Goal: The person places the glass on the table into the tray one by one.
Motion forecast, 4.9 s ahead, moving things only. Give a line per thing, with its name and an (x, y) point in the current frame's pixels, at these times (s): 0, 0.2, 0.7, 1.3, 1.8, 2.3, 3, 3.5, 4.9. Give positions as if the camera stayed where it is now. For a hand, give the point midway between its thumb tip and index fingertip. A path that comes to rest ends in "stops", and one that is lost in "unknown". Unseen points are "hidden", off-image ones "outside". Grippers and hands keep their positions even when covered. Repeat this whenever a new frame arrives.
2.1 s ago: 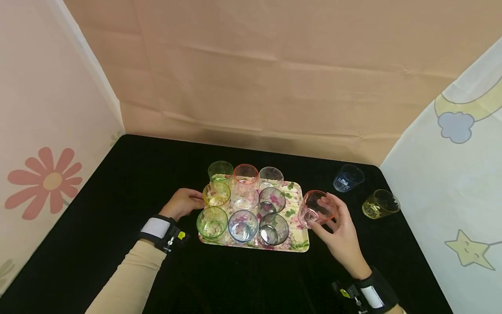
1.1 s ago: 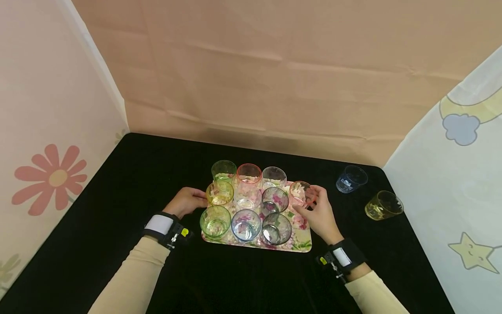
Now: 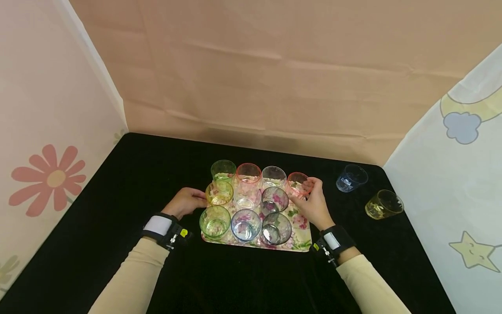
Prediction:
right hand: (304, 189) (304, 188) (304, 186) (304, 186) (316, 187) (340, 185) (415, 181) (425, 197) (390, 204)

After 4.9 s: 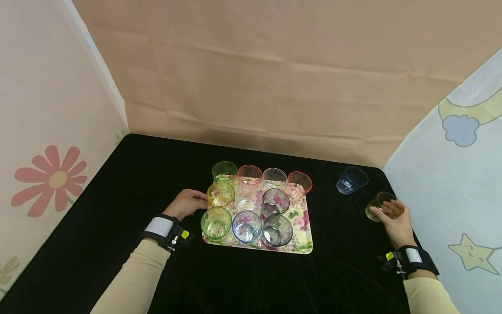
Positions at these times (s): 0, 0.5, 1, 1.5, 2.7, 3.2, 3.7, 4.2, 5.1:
yellow translucent glass: (382, 207) (381, 206) (378, 201) (357, 199) (312, 207) (305, 208) (303, 209) stops
right hand: (390, 206) (390, 205) (386, 200) (362, 198) (312, 208) (306, 211) stops

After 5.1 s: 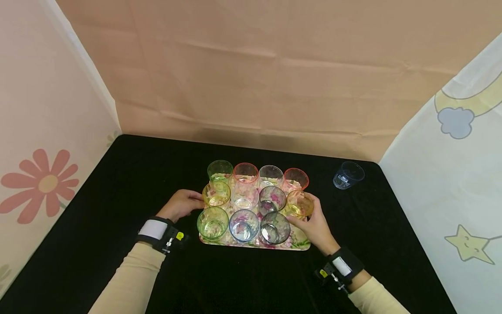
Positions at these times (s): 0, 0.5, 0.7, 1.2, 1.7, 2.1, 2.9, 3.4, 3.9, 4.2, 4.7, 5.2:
right hand: (301, 207) (317, 199) (332, 191) (365, 170) (389, 159) (391, 160) (364, 173) (359, 175) (358, 173) (358, 170) (356, 171) (354, 182)

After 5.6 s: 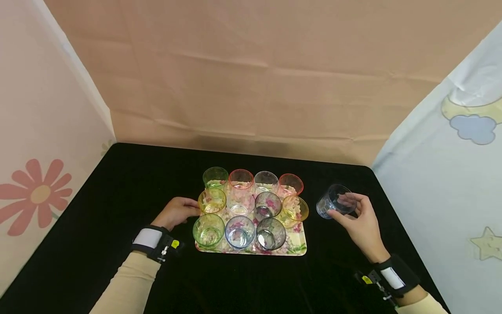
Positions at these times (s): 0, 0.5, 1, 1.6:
blue translucent glass: (335, 201) (325, 222) (308, 237) (302, 237)
right hand: (345, 204) (333, 226) (315, 242) (308, 243)

